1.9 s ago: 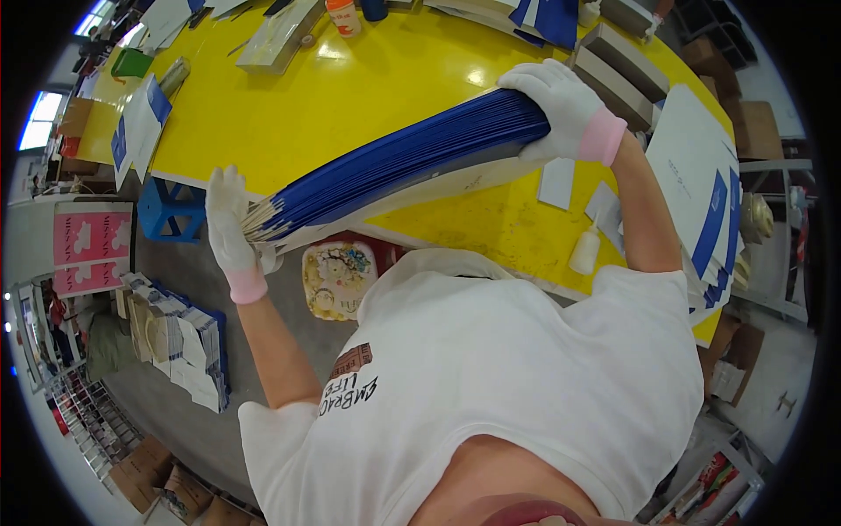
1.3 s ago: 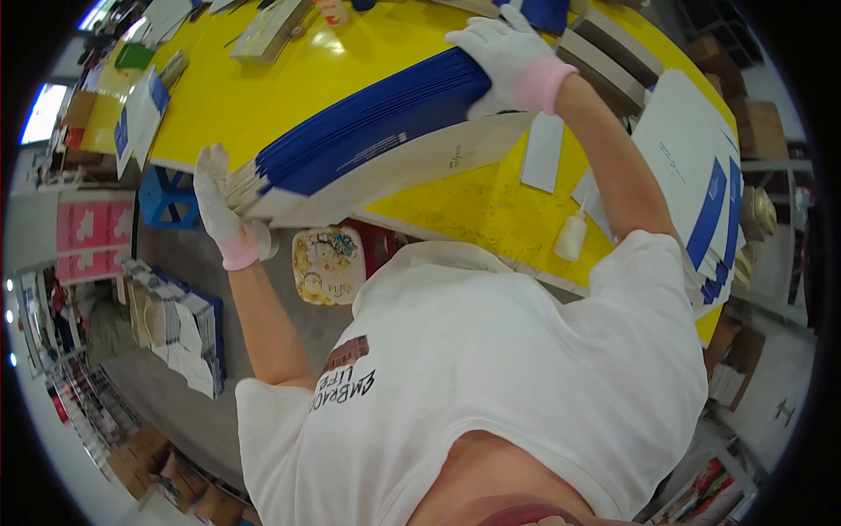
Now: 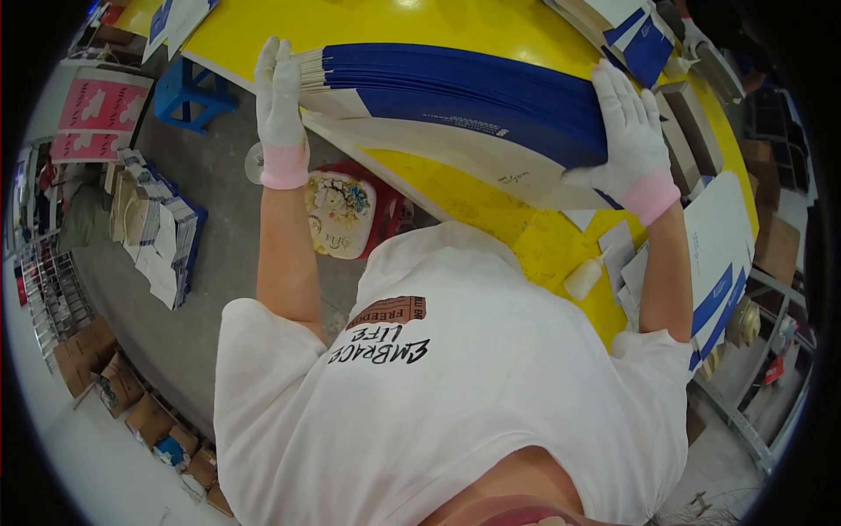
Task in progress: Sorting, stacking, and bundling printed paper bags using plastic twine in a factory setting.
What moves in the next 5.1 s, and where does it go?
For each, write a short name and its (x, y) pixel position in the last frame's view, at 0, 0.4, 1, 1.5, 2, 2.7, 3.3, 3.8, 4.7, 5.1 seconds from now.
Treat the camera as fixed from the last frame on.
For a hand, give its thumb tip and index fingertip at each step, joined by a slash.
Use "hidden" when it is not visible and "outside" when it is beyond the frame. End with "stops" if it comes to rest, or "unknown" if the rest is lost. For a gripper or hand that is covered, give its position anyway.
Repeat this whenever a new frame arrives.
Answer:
stack of blue and white paper bags: (460, 108) (476, 110) (499, 117) (453, 110) (456, 123) (449, 129) (448, 128) (448, 128) (443, 122) (446, 119)
left hand: (283, 65)/(280, 41) (296, 71)/(284, 49) (290, 71)/(287, 58) (290, 83)/(287, 61) (380, 161)/(360, 104) (382, 200)/(382, 186) (377, 200)/(377, 199) (382, 207)/(388, 201) (376, 181)/(377, 176) (375, 195)/(379, 187)
right hand: (579, 164)/(598, 70) (603, 169)/(633, 80) (633, 99)/(612, 70) (589, 199)/(589, 85) (582, 185)/(585, 75) (578, 184)/(582, 74) (581, 173)/(582, 71) (576, 175)/(581, 68) (582, 171)/(583, 67) (581, 165)/(581, 65)

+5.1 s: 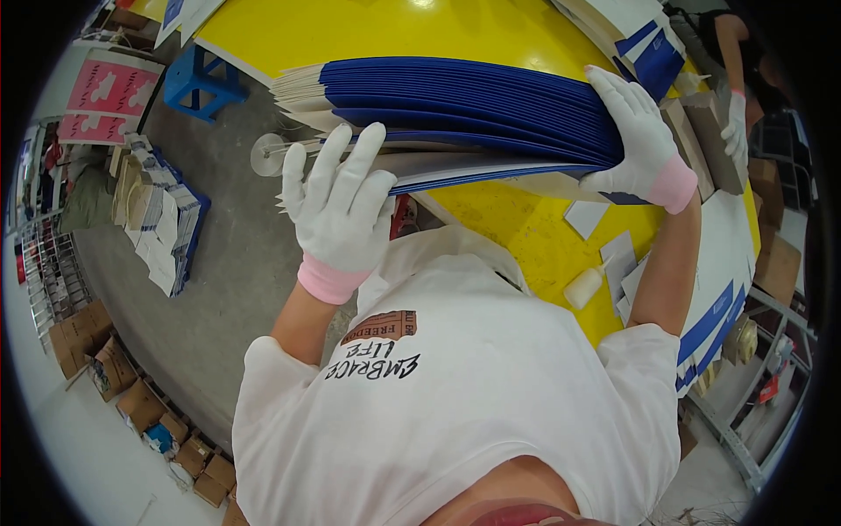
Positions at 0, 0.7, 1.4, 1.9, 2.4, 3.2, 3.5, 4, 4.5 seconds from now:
left hand: (378, 191)/(383, 183) (383, 189)/(391, 173) (382, 172)/(384, 159) (386, 180)/(389, 157) (382, 177)/(387, 161) (383, 181)/(392, 146) (382, 164)/(386, 142) (380, 177)/(386, 154) (382, 166)/(393, 127)

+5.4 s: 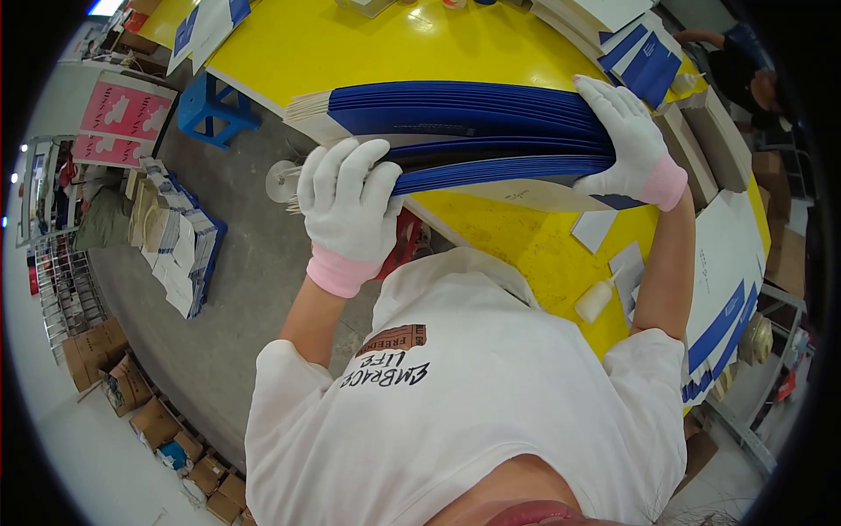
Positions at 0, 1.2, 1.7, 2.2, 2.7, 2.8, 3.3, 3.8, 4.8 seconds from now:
left hand: (387, 190)/(392, 170) (391, 190)/(389, 159) (390, 178)/(398, 128) (391, 178)/(396, 135) (399, 186)/(398, 154) (398, 184)/(398, 149) (399, 174)/(405, 147) (401, 170)/(404, 139) (401, 166)/(405, 132)
right hand: (578, 175)/(578, 83) (577, 174)/(577, 77) (580, 172)/(579, 79) (577, 173)/(578, 76) (580, 170)/(577, 72) (579, 171)/(577, 73) (582, 170)/(577, 73) (581, 164)/(576, 69) (578, 162)/(575, 66)

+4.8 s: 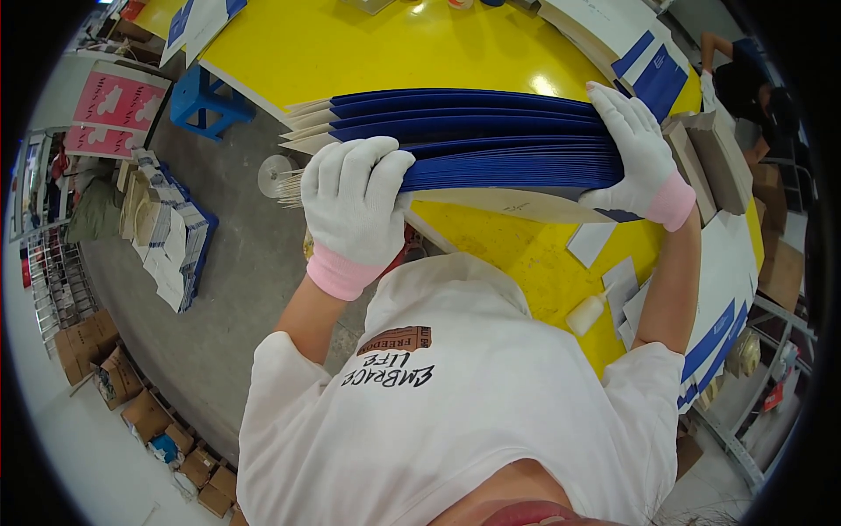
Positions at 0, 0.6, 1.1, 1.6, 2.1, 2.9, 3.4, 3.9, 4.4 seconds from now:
stack of blue and white paper bags: (460, 147) (463, 152) (462, 155) (471, 155) (526, 161) (501, 142) (527, 170) (555, 100) (531, 106)
single blue and white paper bag: hidden hidden hidden (459, 103) (492, 79) (711, 313) (719, 317) stops
left hand: (401, 189)/(407, 157) (395, 191)/(405, 155) (398, 186)/(407, 153) (395, 186)/(400, 125) (411, 167)/(430, 108) (388, 123)/(372, 82) (408, 169)/(401, 131) (538, 17)/outside (451, 184)/(459, 170)
right hand: (582, 189)/(590, 90) (580, 191)/(590, 92) (581, 190)/(590, 90) (592, 182)/(592, 85) (575, 96)/(574, 58) (697, 374)/(712, 387) (634, 254)/(640, 249) (545, 267)/(555, 251) (501, 267)/(520, 252)

